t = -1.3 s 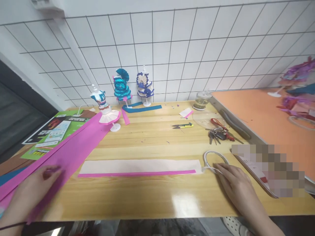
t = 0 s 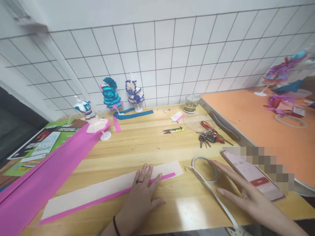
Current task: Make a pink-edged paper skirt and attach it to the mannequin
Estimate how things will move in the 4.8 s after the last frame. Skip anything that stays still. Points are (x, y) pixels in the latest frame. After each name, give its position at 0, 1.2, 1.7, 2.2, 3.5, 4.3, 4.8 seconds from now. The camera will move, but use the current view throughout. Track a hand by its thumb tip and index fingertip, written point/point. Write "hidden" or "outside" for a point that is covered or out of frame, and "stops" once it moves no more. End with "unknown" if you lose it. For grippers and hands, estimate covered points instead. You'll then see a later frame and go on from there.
long white paper strip with pink edge: (117, 190) hidden hidden (122, 187) (124, 185) stops
short pink paper strip: (117, 125) (117, 125) (117, 125) (120, 125) (173, 168) (172, 161) (171, 155)
right hand: (217, 187)/(213, 162) (180, 115)/(178, 117) (123, 133)/(123, 134) (121, 129)/(122, 128) (177, 169)/(174, 167) (187, 154)/(185, 156) (190, 151)/(189, 154)

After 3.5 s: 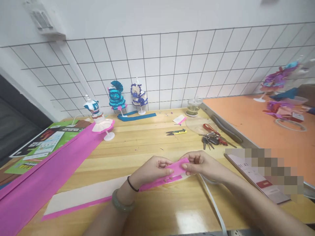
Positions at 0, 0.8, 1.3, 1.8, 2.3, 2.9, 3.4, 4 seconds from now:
short pink paper strip: (178, 167) (177, 159) (175, 154) (176, 152) (176, 152) (175, 152) (174, 153) (177, 162)
left hand: (177, 173)/(179, 171) (163, 159)/(163, 159) (158, 153)/(158, 154) (153, 153)/(154, 153) (154, 153)/(156, 153) (157, 155)/(159, 154) (158, 153)/(156, 148) (171, 166)/(171, 159)
right hand: (182, 166)/(179, 165) (192, 152)/(190, 155) (195, 150)/(194, 153) (197, 149)/(197, 153) (197, 149)/(196, 151) (193, 146)/(195, 154) (190, 147)/(193, 156) (173, 165)/(168, 163)

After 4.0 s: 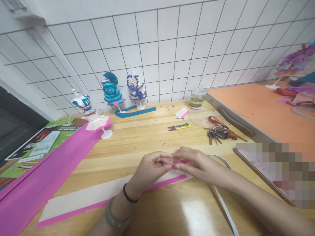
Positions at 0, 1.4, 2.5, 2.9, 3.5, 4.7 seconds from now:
long white paper strip with pink edge: (117, 190) (123, 188) (123, 186) (122, 186) (124, 183) (124, 181)
short pink paper strip: (181, 162) (195, 177) (199, 176) (201, 179) (202, 181) (200, 178)
left hand: (174, 167)/(174, 159) (182, 180)/(183, 175) (180, 179)/(186, 182) (180, 180)/(185, 183) (189, 182)/(188, 177) (184, 182)/(181, 190)
right hand: (176, 167)/(170, 163) (198, 172)/(209, 182) (198, 173)/(201, 179) (199, 174)/(206, 181) (197, 179)/(200, 188) (198, 175)/(200, 184)

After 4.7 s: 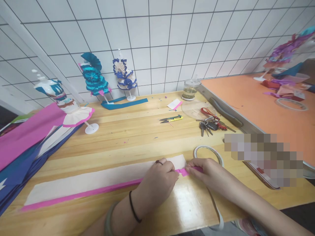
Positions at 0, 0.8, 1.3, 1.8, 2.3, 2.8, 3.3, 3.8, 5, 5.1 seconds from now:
short pink paper strip: (192, 170) (191, 169) (192, 169) (193, 169) (194, 169) (193, 169) (192, 169) (204, 168) (196, 167) (197, 166)
left hand: (175, 175)/(173, 184) (180, 183)/(181, 176) (181, 187)/(181, 178) (180, 187)/(180, 178) (180, 186)/(179, 179) (180, 186)/(178, 179) (181, 187)/(179, 177) (185, 190)/(184, 172) (184, 189)/(179, 177) (183, 189)/(179, 177)
right hand: (189, 168)/(191, 176) (188, 167)/(192, 177) (188, 167)/(192, 177) (189, 167)/(191, 171) (192, 166)/(192, 171) (193, 166)/(192, 170) (194, 164)/(194, 169) (202, 168)/(201, 165) (206, 173)/(195, 170) (210, 171)/(200, 170)

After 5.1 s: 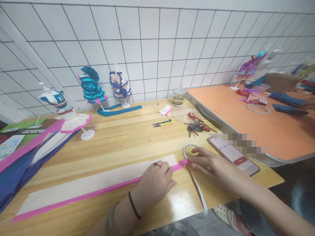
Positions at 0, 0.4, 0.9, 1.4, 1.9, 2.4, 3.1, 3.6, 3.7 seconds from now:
long white paper strip with pink edge: (103, 183) (102, 183) (102, 183) (102, 183) (106, 183) (105, 186) (105, 187) (101, 189) (101, 189)
short pink paper strip: (184, 162) (199, 168) stops
yellow and black thread snips: (163, 123) (163, 123) (162, 123) (179, 141) (205, 187) (202, 200) (199, 199) (196, 196) (195, 193)
left hand: (174, 185)/(170, 175) (174, 185)/(170, 176) (174, 185)/(170, 176) (166, 164)/(163, 161) (175, 168)/(169, 167) (178, 171)/(172, 170) (178, 172)/(173, 173) stops
right hand: (194, 165)/(187, 165) (198, 142)/(194, 142) (164, 126)/(163, 125) (182, 140)/(182, 148) (206, 180)/(197, 196) (200, 191)/(193, 208) (194, 184)/(187, 197) (189, 182)/(185, 196) (188, 179)/(184, 192)

